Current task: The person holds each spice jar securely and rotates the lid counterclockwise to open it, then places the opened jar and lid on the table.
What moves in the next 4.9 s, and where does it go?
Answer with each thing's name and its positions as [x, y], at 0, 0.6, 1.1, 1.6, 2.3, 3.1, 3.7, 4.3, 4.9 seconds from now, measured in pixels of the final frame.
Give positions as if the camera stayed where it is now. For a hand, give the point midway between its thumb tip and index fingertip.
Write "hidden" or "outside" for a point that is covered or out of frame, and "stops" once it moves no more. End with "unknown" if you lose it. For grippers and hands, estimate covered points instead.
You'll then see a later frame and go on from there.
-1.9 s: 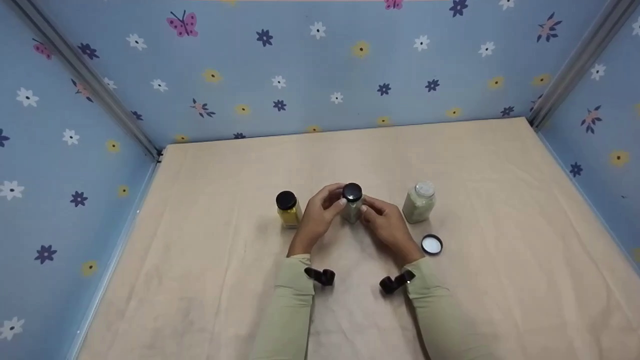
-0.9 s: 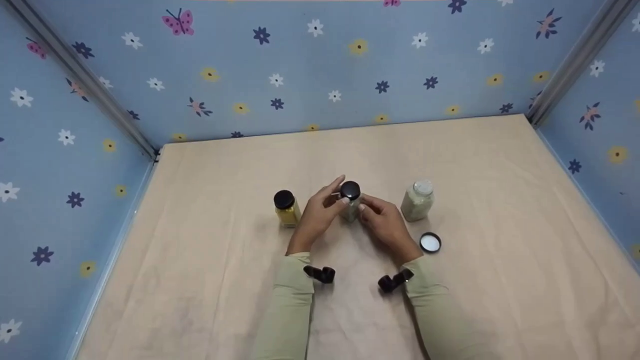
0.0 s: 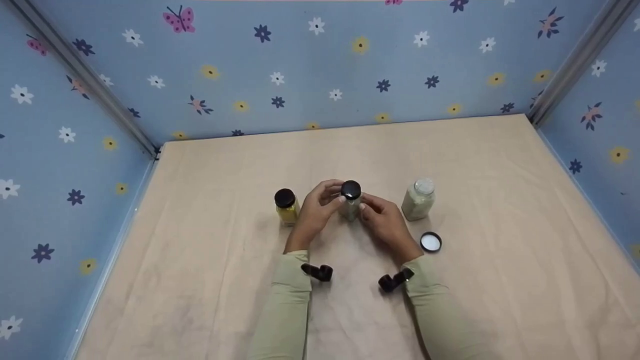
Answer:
black screw lid of the green herb jar: [351, 189] [350, 189] [350, 189] [350, 189] [350, 188] [350, 189] [349, 189] [348, 185] [335, 183]

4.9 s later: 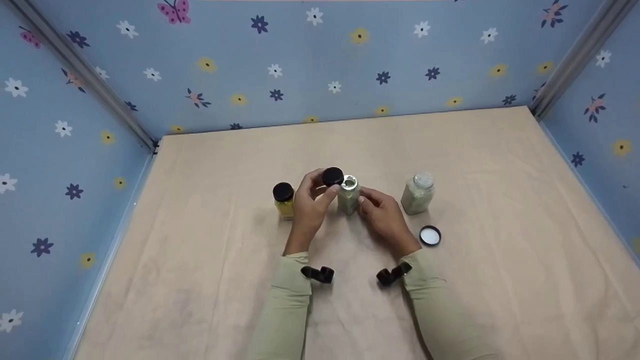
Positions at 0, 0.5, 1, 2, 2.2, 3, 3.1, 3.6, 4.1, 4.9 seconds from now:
black screw lid of the green herb jar: [333, 177] [330, 189] [333, 200] [349, 215] [354, 226] [352, 231] [352, 231] [353, 234] stops
left hand: [326, 174] [324, 186] [325, 196] [345, 210] [350, 218] [348, 225] [348, 227] [348, 228] [349, 232] [295, 204]

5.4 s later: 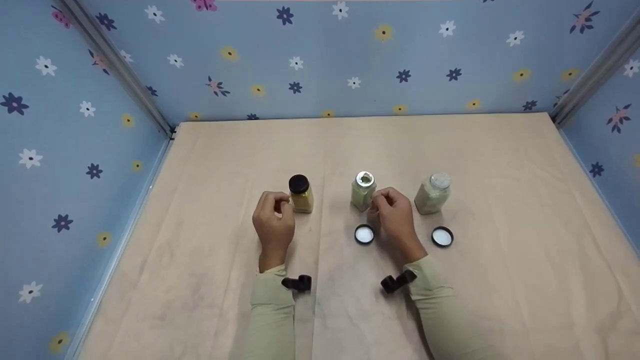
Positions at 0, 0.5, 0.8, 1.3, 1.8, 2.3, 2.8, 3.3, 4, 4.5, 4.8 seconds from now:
right hand: [367, 192] [348, 201] [329, 206] [308, 186] [300, 177] stops

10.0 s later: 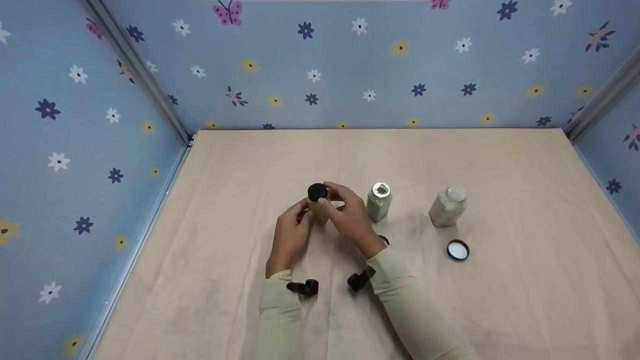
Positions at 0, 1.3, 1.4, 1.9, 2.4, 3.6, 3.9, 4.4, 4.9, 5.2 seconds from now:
black screw lid of the yellow spice jar: [318, 192] [324, 186] [327, 188] [336, 195] [338, 202] [343, 215] [342, 217] [338, 220] [330, 228] [329, 232]
right hand: [315, 187] [318, 182] [320, 184] [329, 191] [331, 198] [336, 212] [334, 213] [327, 217] [320, 220] [317, 224]

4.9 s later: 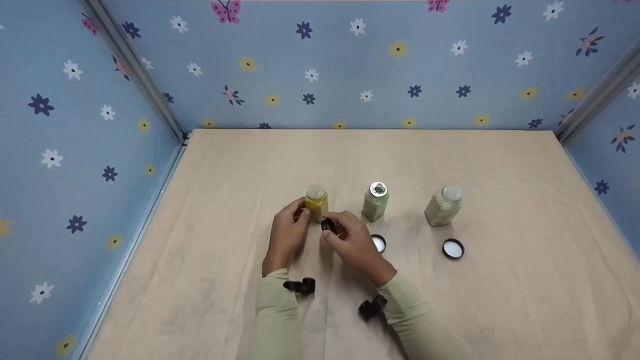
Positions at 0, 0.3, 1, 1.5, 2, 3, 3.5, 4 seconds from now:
black screw lid of the yellow spice jar: [328, 227] [327, 231] [323, 245] [319, 253] stops
right hand: [318, 219] [314, 223] [313, 236] [308, 244] [310, 246] [309, 247] [319, 235] [342, 227]

